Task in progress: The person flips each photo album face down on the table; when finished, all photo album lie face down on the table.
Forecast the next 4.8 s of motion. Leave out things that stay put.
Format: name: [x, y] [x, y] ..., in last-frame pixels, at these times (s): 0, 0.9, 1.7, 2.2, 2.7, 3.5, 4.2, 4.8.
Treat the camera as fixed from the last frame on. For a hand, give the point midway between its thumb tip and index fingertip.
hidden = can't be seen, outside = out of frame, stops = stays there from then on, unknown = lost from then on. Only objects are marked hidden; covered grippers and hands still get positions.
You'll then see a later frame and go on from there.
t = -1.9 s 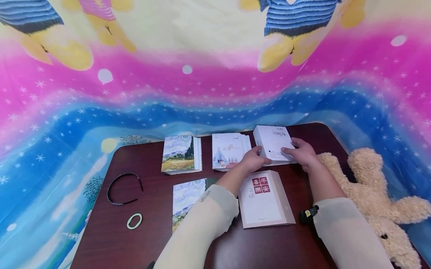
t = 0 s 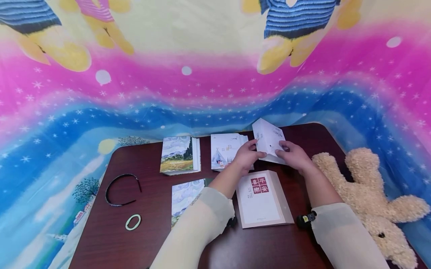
white photo album: [269, 140] [270, 139] [275, 139] [279, 139] [281, 139] [285, 140] [281, 140] [277, 141]
left hand: [265, 147] [267, 140] [275, 144] [279, 150] [280, 154] [282, 157] [274, 156] [271, 157]
right hand: [281, 146] [278, 139] [284, 138] [290, 137] [295, 136] [306, 137] [302, 140] [299, 143]

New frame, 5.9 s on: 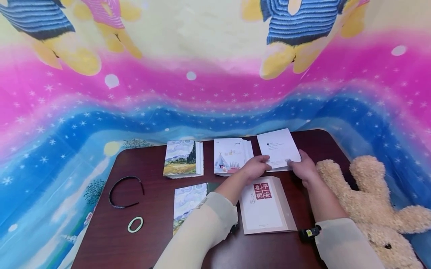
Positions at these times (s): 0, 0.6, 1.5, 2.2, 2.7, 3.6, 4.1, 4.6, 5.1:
left hand: [274, 162] [275, 162] [265, 157] [252, 152] [239, 151] [223, 153] [221, 156] stops
right hand: [299, 155] [299, 150] [278, 145] [262, 145] [250, 149] [240, 153] [239, 156] stops

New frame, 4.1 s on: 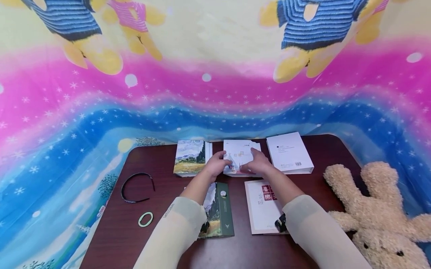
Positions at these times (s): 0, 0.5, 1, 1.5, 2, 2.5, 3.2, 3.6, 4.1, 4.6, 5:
pale illustrated photo album with blue spine: [242, 158] [242, 157] [240, 156] [240, 154] [239, 152] [237, 151] [233, 150] [231, 149] [233, 150] [236, 149] [239, 150]
left hand: [231, 156] [234, 158] [233, 157] [231, 153] [231, 152] [231, 149] [231, 146] [232, 145] [233, 147] [236, 149] [238, 151]
right hand: [249, 157] [248, 159] [246, 159] [245, 157] [244, 155] [241, 155] [236, 154] [235, 151] [238, 147] [241, 147] [247, 147]

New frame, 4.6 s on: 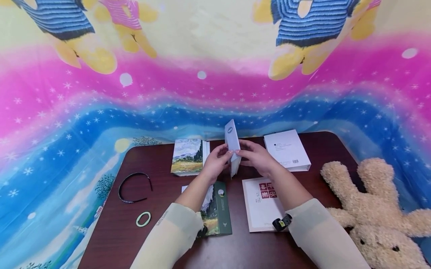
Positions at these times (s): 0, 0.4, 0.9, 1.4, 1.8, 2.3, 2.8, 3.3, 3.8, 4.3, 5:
left hand: [232, 147] [234, 149] [237, 154] [236, 158] [234, 159] [231, 158] [227, 157] [227, 156] [227, 155] [223, 155] [208, 155]
right hand: [238, 146] [244, 146] [252, 146] [256, 148] [259, 150] [258, 154] [256, 157] [255, 159] [256, 157] [251, 154] [234, 157]

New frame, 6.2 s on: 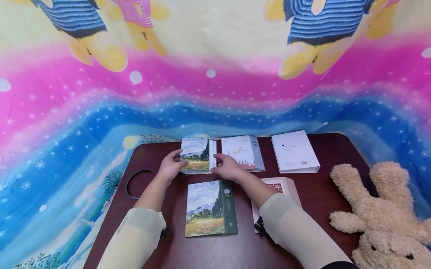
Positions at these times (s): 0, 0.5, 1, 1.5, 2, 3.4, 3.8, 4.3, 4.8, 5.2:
landscape painting photo album with green spine: [198, 155] [198, 155] [197, 156] [196, 154] [195, 152] [200, 146] [203, 145] [207, 145] [210, 144] [213, 144]
left hand: [186, 156] [183, 159] [185, 161] [184, 159] [185, 155] [198, 148] [203, 147] [208, 147] [211, 148] [213, 149]
right hand: [214, 163] [209, 164] [206, 166] [207, 166] [206, 165] [203, 157] [206, 149] [212, 144] [215, 143] [218, 143]

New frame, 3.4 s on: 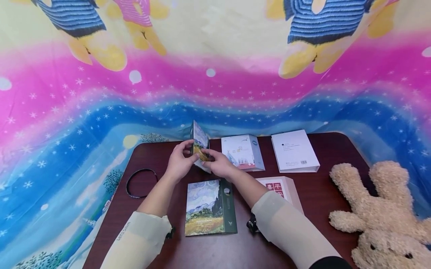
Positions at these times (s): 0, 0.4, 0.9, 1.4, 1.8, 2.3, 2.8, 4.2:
landscape painting photo album with green spine: [200, 146] [203, 145] [206, 144] [209, 144] [213, 143] [216, 144] [217, 145] [207, 149]
left hand: [198, 148] [203, 147] [208, 147] [210, 147] [213, 148] [216, 152] [216, 157] [204, 162]
right hand: [203, 156] [206, 148] [211, 144] [215, 143] [218, 143] [222, 144] [224, 144] [219, 153]

